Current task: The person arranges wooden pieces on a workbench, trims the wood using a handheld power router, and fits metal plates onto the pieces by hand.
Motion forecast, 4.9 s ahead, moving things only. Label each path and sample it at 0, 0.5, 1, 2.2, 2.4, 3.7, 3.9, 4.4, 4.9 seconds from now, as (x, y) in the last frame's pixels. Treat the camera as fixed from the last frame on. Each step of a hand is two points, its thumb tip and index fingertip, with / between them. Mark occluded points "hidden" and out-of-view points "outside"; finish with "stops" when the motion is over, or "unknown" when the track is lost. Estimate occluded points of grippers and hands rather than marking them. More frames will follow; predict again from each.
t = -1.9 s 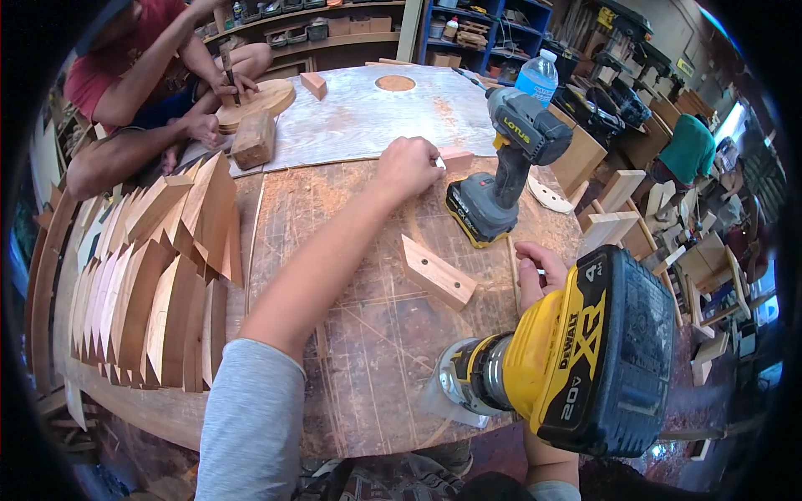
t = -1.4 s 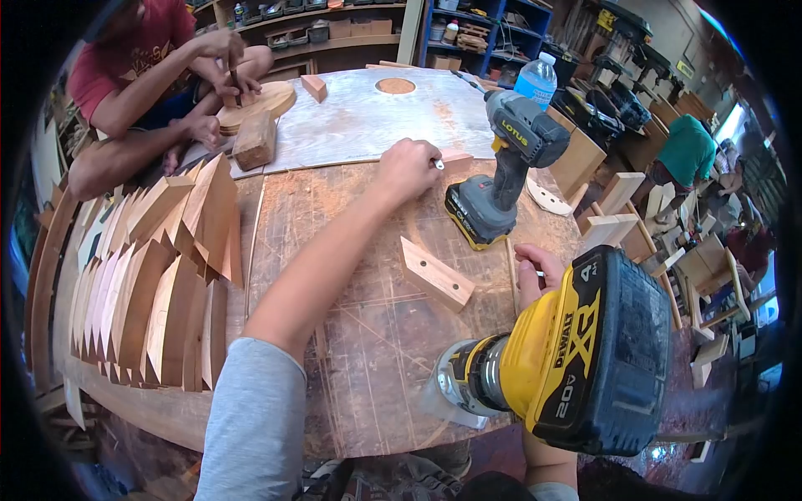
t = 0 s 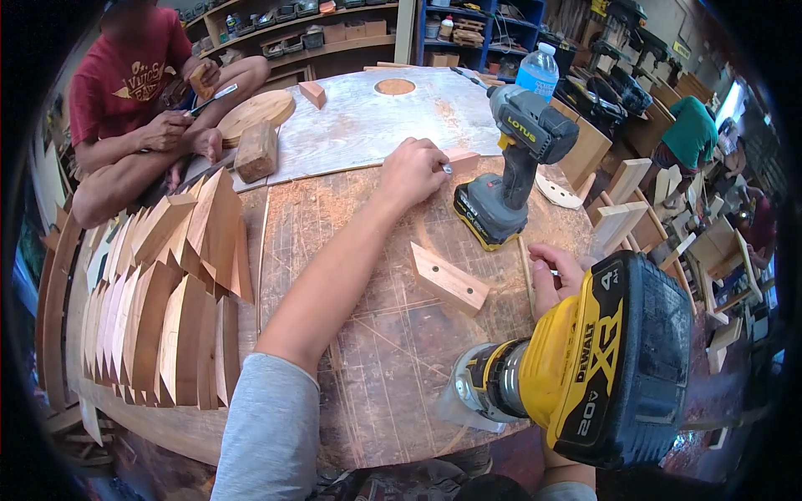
pinkish mitered wood piece: (460, 163) (460, 163) (458, 161) (441, 127) (445, 118) (425, 129) stops
left hand: (444, 173)/(443, 161) (442, 176)/(439, 159) (441, 168)/(441, 151) (429, 126)/(441, 105) (444, 143)/(446, 118) unknown
right hand: (538, 258)/(536, 245) (538, 258)/(536, 244) (538, 257)/(537, 243) (540, 257)/(536, 244) (542, 257)/(540, 245) (562, 356)/(565, 341) (556, 272)/(557, 257) (557, 245)/(554, 236) (529, 161)/(523, 157)

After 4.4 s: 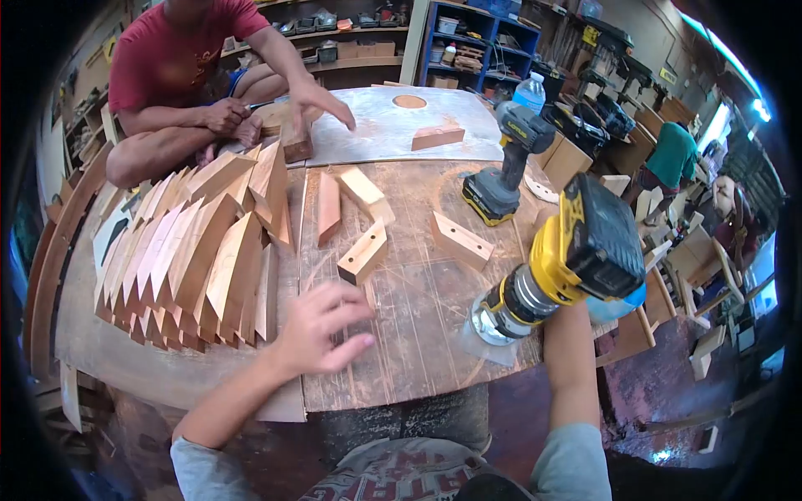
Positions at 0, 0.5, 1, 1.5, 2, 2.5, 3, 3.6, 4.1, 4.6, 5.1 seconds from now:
pinkish mitered wood piece: (328, 208) (328, 208) (328, 208) (328, 208) (328, 208) (323, 221) (335, 217) (346, 206) (423, 236) (422, 269) (423, 249)
left hand: (366, 336)/(366, 311) (364, 336)/(365, 314) (360, 334)/(360, 312) (358, 325)/(357, 306) (353, 312)/(351, 291) (330, 199)/(326, 187) (322, 203)/(335, 191) (325, 215)/(324, 191) (416, 227)/(403, 217) (407, 283)/(402, 253) (406, 255)/(399, 229)
right hand: (543, 226)/(540, 221) (521, 163)/(516, 160) (499, 157)/(494, 156) (477, 152)/(467, 169) (529, 140)/(513, 137) (545, 199)/(527, 197) (548, 200)/(529, 198) (546, 197)/(528, 196) (551, 199)/(533, 199) (557, 209)/(536, 203) (550, 199)/(534, 202)

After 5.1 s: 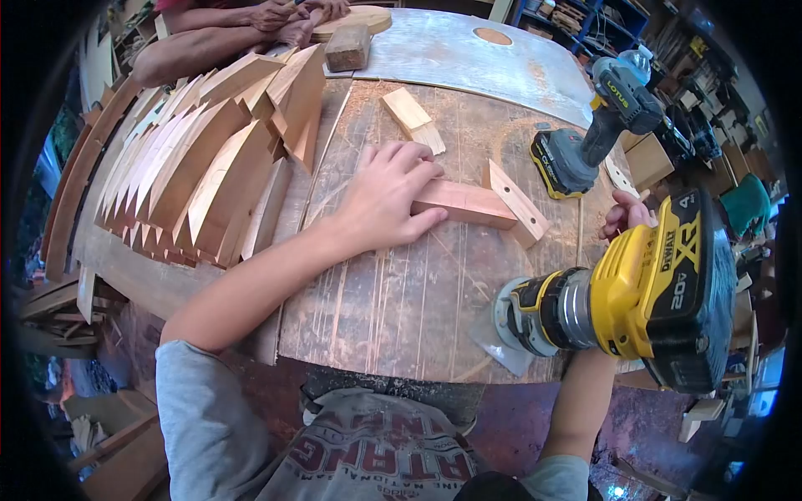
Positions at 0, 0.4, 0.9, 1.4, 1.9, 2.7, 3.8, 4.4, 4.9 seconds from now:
yellow DeWalt cordless router: (617, 301) (617, 301) (617, 301) (617, 301) (617, 301) (617, 301) (617, 301) (617, 301) (603, 286)
pinkish mitered wood piece: (464, 203) (458, 198) (460, 201) (446, 200) (449, 197) (453, 197) (454, 197) (453, 204) (445, 206)
left hand: (439, 205)/(438, 170) (429, 205)/(429, 171) (433, 205)/(427, 175) (414, 207)/(404, 160) (409, 204)/(407, 174) (411, 205)/(413, 178) stops
right hand: (635, 197)/(613, 190) (641, 208)/(615, 195) (585, 198)/(572, 189) (510, 217)/(498, 194) (511, 217)/(504, 178) (502, 218)/(492, 184) (524, 221)/(524, 212) (635, 329)/(610, 236) (552, 329)/(583, 242)

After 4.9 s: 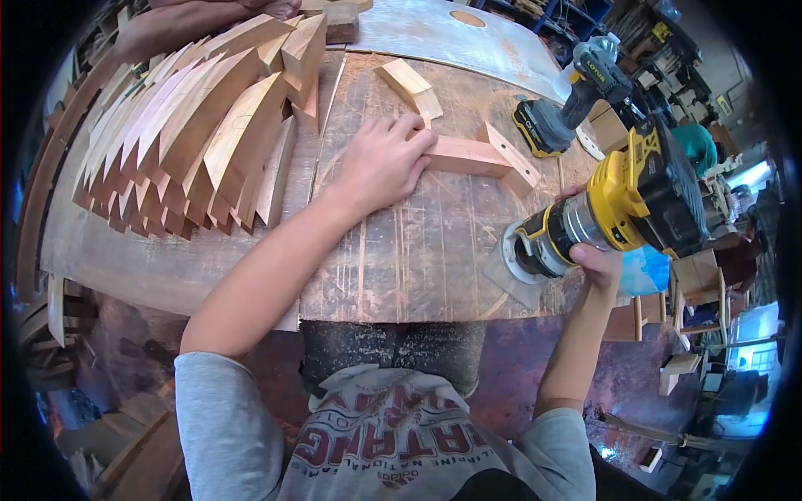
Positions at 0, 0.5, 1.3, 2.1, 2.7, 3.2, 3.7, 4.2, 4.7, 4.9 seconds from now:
yellow DeWalt cordless router: (604, 210) (597, 166) (538, 85) (517, 86) (516, 88) (524, 82) (558, 68) (520, 153) outside outside
left hand: (425, 158)/(430, 136) (422, 157)/(423, 136) (418, 152)/(422, 135) (418, 154)/(422, 137) (405, 158)/(424, 120) (539, 89)/(535, 24) (572, 87)/outside unknown
right hand: (570, 248)/(579, 182) (582, 190)/(585, 124) (506, 101)/(513, 60) (487, 105)/(500, 72) (482, 109)/(497, 72) (483, 111)/(501, 58) (494, 98)/(500, 73) (487, 112)/(493, 81) (504, 108)/(504, 73) (502, 106)/(502, 72)

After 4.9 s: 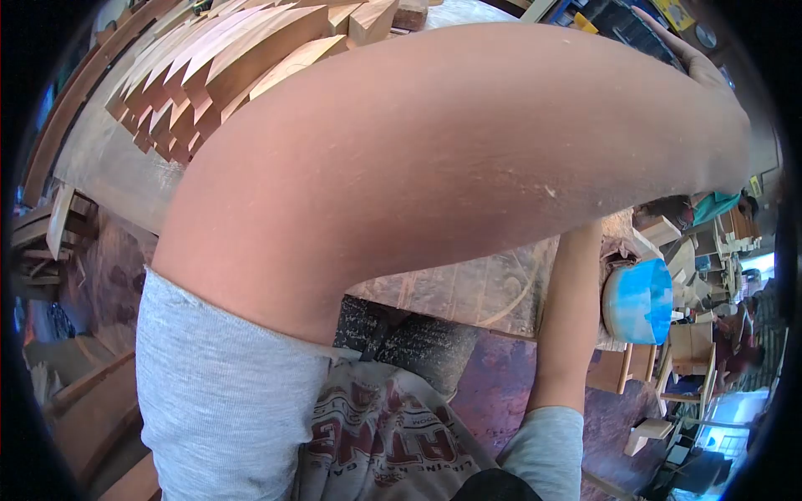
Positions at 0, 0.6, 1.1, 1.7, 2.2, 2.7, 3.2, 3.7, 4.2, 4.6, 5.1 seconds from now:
yellow DeWalt cordless router: (601, 23) (602, 39) (603, 27) (608, 40) (603, 55) (572, 106) (578, 112) (569, 120) stops
right hand: (553, 118)/(560, 88) (551, 123)/(558, 92) (554, 121)/(559, 91) (553, 123)/(558, 93) (550, 131)/(555, 100) (534, 122)/(555, 89) (546, 125)/(562, 83) (554, 127)/(566, 79) stops

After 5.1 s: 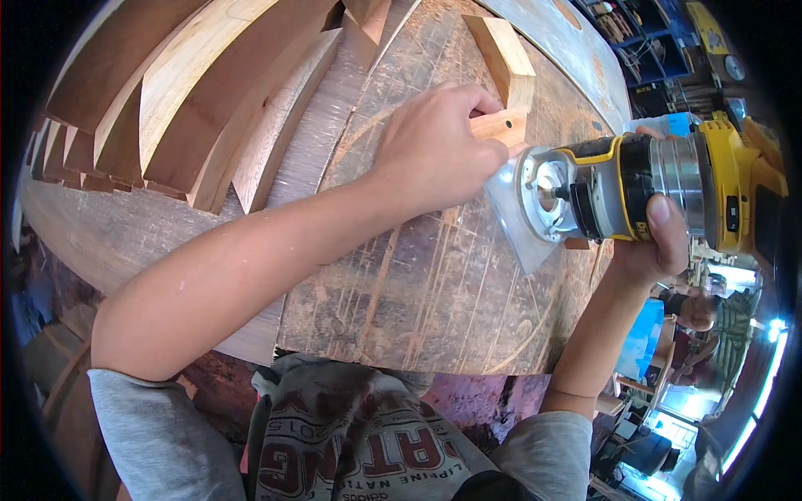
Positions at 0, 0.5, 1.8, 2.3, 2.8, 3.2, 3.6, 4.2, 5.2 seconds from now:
yellow DeWalt cordless router: (667, 188) (666, 185) (652, 176) (645, 175) (649, 178) (649, 172) (650, 172) (654, 172) (651, 165)
left hand: (491, 144)/(487, 110) (490, 142)/(486, 110) (492, 145)/(487, 113) (492, 144)/(491, 115) (493, 145)/(493, 116) (493, 142)/(489, 112) (505, 157)/(494, 117) (507, 155)/(493, 117) (511, 154)/(497, 115)
right hand: (656, 196)/(665, 125) (655, 199)/(661, 124) (648, 187)/(663, 122) (646, 183)/(656, 123) (664, 201)/(669, 121) (659, 194)/(670, 123) (657, 188)/(671, 124) (657, 184)/(674, 130) (625, 162)/(644, 126)

